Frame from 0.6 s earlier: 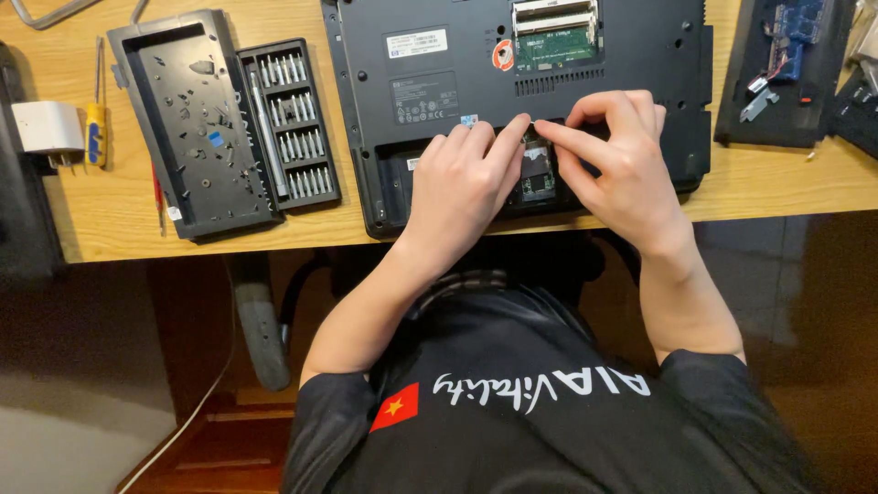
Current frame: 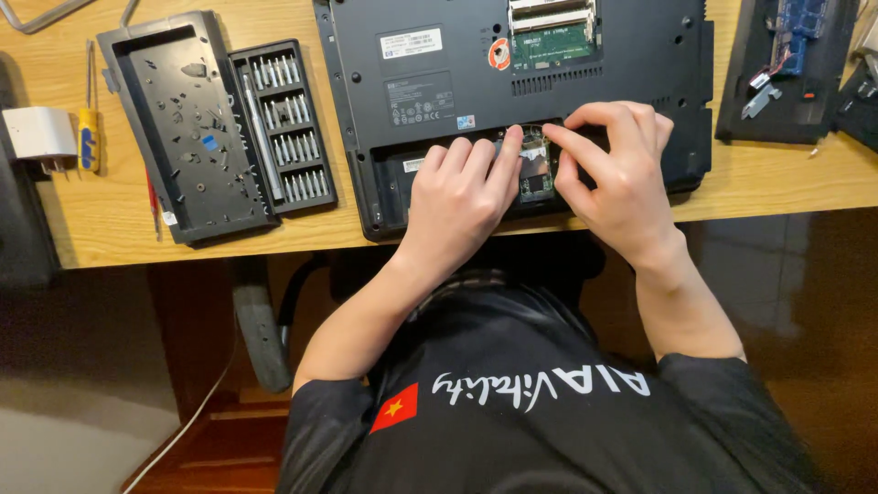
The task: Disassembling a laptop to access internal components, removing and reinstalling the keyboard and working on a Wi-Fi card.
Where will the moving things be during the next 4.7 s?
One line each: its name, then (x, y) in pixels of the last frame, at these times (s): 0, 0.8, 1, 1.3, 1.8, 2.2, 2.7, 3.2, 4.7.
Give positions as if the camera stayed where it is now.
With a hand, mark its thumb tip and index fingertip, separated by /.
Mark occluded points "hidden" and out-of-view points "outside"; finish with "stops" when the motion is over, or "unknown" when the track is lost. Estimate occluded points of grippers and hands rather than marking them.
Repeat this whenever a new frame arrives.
left hand: (515, 162)/(515, 125) (519, 173)/(529, 134) (522, 179)/(527, 143) (531, 191)/(524, 157) (528, 190)/(525, 151) (527, 195)/(530, 154) (521, 165)/(518, 140) (501, 142)/(497, 137) (542, 201)/(527, 153)
right hand: (562, 156)/(547, 132) (577, 159)/(558, 139) (580, 166)/(555, 143) (582, 178)/(562, 165) (577, 132)/(559, 124) (573, 139)/(557, 137) (572, 142)/(555, 139) (570, 149)/(551, 137) (556, 150)/(545, 125)

